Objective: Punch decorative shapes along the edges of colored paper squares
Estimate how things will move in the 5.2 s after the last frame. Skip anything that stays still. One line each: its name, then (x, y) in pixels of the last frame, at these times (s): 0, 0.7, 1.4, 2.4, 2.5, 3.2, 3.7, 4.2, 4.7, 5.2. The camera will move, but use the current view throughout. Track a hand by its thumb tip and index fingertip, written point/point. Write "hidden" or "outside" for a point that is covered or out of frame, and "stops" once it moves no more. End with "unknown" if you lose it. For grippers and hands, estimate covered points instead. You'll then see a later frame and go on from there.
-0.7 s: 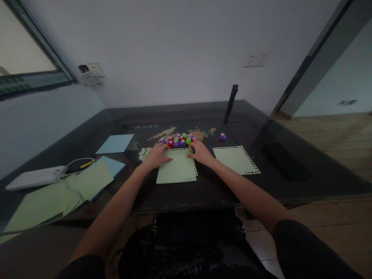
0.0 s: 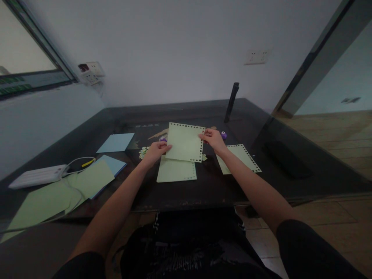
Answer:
light green paper square: (185, 143) (189, 134) (208, 122) (215, 119) (215, 120) (215, 123) (214, 124) (212, 124) stops
left hand: (172, 146)/(172, 149) (172, 143)/(173, 148) (179, 139)/(181, 138) (194, 133)/(191, 134) (194, 131)/(192, 130) (199, 144)/(202, 141) (202, 147)/(202, 142) (203, 148)/(201, 143) (203, 148)/(200, 144) (202, 147)/(198, 144)
right hand: (198, 135)/(201, 135) (198, 142)/(201, 143) (213, 137)/(214, 134) (217, 134)/(218, 133) (217, 134)/(219, 132) (215, 140)/(217, 138) (214, 141)/(216, 139) (213, 141)/(214, 139) (213, 141)/(213, 139) (211, 142)/(211, 141)

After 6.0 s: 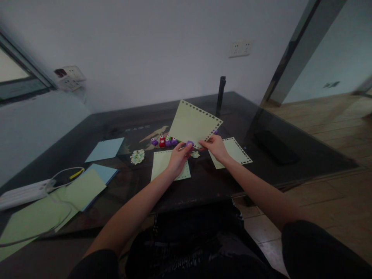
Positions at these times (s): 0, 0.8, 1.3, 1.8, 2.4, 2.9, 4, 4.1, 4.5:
light green paper square: (194, 125) (191, 136) (194, 137) (197, 128) stops

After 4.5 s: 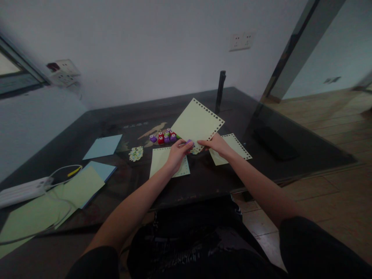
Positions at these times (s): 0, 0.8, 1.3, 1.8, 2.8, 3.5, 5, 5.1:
light green paper square: (197, 125) (197, 123) (198, 123) (198, 122) (207, 116) (221, 103) (228, 119) (226, 121)
left hand: (194, 143)/(190, 144) (194, 143)/(192, 143) (194, 142)/(194, 143) (195, 144)/(193, 143) (192, 143)/(190, 136) (194, 140)/(192, 132) (206, 125)/(205, 123) (202, 120)/(204, 124)
right hand: (198, 142)/(198, 137) (198, 141)/(198, 136) (199, 141)/(199, 136) (199, 141)/(200, 137) (204, 134)/(204, 132) (215, 121)/(215, 124) (237, 128)/(235, 128) (236, 129)/(234, 130)

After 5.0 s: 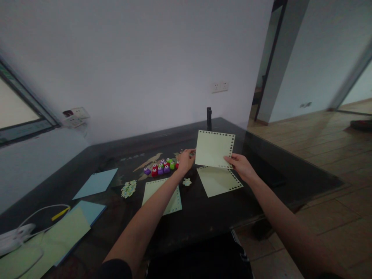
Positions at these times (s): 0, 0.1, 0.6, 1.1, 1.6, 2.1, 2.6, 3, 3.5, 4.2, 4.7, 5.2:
light green paper square: (214, 150) (213, 151) (208, 160) (216, 171) (219, 178) stops
left hand: (197, 155)/(197, 152) (192, 151)/(195, 154) (195, 164)/(193, 159) (204, 176)/(204, 175) (206, 183)/(207, 179) (204, 183)/(207, 179) (205, 183)/(207, 180) (205, 183)/(207, 180) (205, 183)/(208, 180) (175, 176)/(176, 177) (158, 187)/(157, 177) (159, 189)/(158, 180)
right hand: (223, 157)/(223, 157) (222, 159)/(222, 158) (222, 161)/(222, 159) (229, 167)/(227, 157) (231, 173)/(227, 169) (231, 175)/(226, 170) (231, 175)/(227, 171) (231, 175)/(227, 171) (231, 175)/(227, 173) (222, 165)/(222, 166) (171, 183)/(173, 176) (172, 184)/(174, 177)

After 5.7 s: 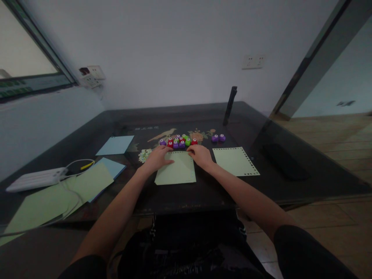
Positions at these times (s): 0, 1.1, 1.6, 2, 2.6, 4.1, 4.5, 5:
light green paper square: (177, 168) (177, 168) (177, 168) (176, 168) (176, 155) (163, 132) (164, 133) (166, 132)
green craft punch: (188, 143) (188, 143) (188, 143) (188, 143) (188, 143) (188, 143) (188, 142) (194, 138)
left hand: (173, 161)/(173, 151) (171, 159)/(173, 153) (171, 159)/(170, 154) (170, 156)/(169, 154) (167, 145)/(165, 140) (166, 143)/(168, 146) (170, 146)/(170, 146) (173, 147)/(173, 147)
right hand: (190, 153)/(187, 152) (189, 151)/(185, 152) (189, 152)/(186, 152) (187, 155)/(187, 153) (188, 149)/(190, 150) (192, 138)/(191, 138) (186, 146)/(190, 141) (190, 142)/(191, 136)

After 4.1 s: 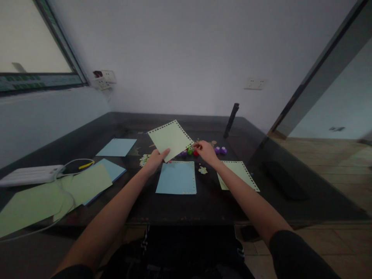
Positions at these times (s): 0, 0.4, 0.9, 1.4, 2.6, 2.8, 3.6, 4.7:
light green paper square: (170, 139) (172, 141) (175, 140) (188, 139) (195, 143) (196, 143) (199, 147) (199, 147)
green craft punch: (189, 152) (190, 152) (197, 148) (208, 159) stops
left hand: (170, 150)/(171, 153) (173, 154)/(173, 153) (176, 155)/(176, 155) (193, 153)/(192, 151) (195, 162)/(195, 160) stops
right hand: (195, 148)/(193, 148) (188, 155)/(192, 150) (193, 151)/(194, 146) (211, 157)/(209, 153) (210, 160)/(212, 157) stops

